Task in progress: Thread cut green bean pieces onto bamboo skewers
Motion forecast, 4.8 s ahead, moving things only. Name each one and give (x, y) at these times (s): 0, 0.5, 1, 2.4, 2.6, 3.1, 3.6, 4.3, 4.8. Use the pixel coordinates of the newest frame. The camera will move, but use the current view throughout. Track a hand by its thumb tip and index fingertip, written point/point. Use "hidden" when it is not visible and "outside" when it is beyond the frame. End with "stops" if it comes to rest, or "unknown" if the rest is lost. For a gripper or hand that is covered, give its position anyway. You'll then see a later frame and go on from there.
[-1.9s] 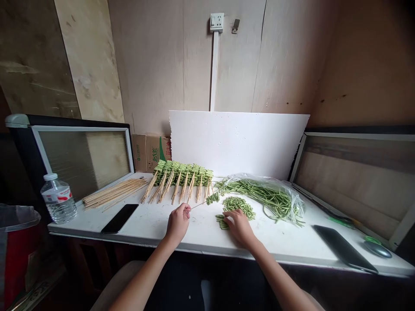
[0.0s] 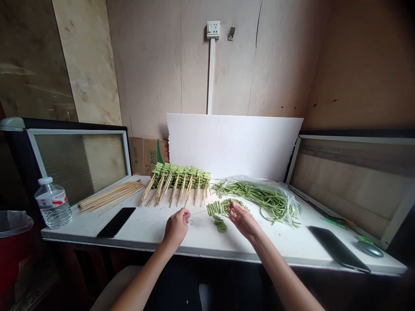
bamboo skewer with green bean pieces: (208, 210) (208, 210) (207, 209) (208, 209) (208, 209) (211, 210) (202, 203) (205, 205) (208, 209)
cut green bean piece: hidden hidden hidden hidden hidden hidden hidden (223, 211) (230, 204)
right hand: (233, 203)/(231, 202) (232, 204)/(230, 204) (232, 204)/(229, 203) (229, 204)/(230, 205) (229, 204)/(230, 206) (226, 207)/(224, 207) (219, 219)/(219, 216) (223, 212)/(224, 210) (234, 202)/(230, 202)

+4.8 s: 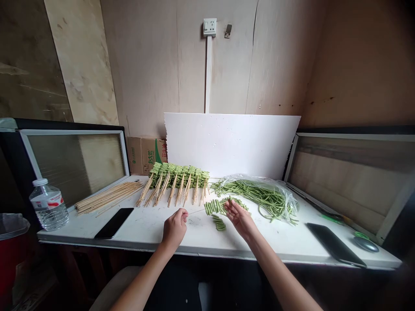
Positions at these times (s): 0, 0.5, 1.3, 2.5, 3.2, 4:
right hand: (232, 201)/(228, 201) (230, 203)/(227, 202) (229, 204)/(226, 205) (222, 219)/(219, 221) (231, 203)/(230, 205) (230, 202)/(225, 206)

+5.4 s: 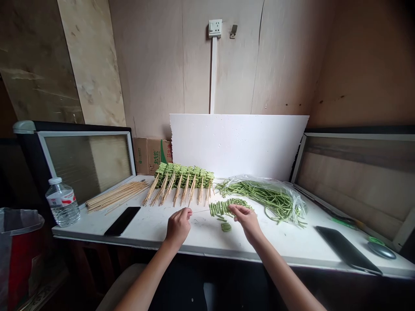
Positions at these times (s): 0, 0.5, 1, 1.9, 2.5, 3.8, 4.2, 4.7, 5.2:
bamboo skewer with green bean pieces: (211, 209) (205, 202) (204, 203) (205, 204) (208, 202) (212, 205) stops
cut green bean piece: hidden hidden (220, 217) (224, 206) (234, 201) stops
right hand: (231, 206)/(230, 206) (226, 210)/(224, 213) (219, 215)/(222, 218) (220, 206)/(221, 207) (236, 200)/(234, 202) stops

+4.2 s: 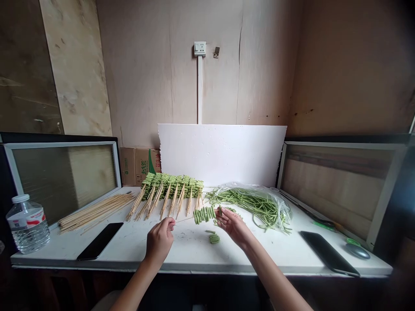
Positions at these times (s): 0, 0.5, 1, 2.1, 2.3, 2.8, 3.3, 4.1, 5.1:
left hand: (165, 229)/(174, 224) (165, 230)/(174, 224) (166, 230)/(175, 225) (166, 232)/(176, 227) (165, 233)/(176, 227) (163, 232)/(175, 226) (179, 229)/(184, 231) (174, 232)/(179, 235) (174, 228)/(178, 231)

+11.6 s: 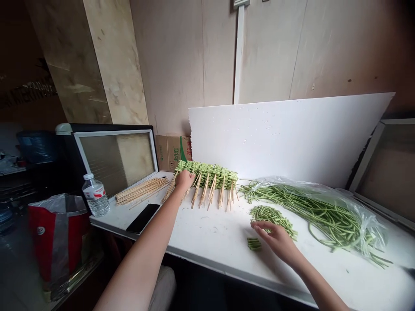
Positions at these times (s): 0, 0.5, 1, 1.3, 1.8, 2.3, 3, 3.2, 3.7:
bare bamboo skewer: hidden hidden hidden hidden (139, 175) (180, 164) (231, 216) (233, 218) (234, 220)
cut green bean piece: hidden hidden hidden hidden hidden hidden (282, 210) (276, 212) (272, 215)
right hand: (254, 224)/(251, 225) (258, 222)/(253, 221) (252, 223)/(249, 222) (253, 222)/(250, 221) (251, 234)/(250, 233) (256, 234)/(255, 237) (292, 210)/(282, 206) (286, 212)/(277, 209) (278, 213)/(270, 213)

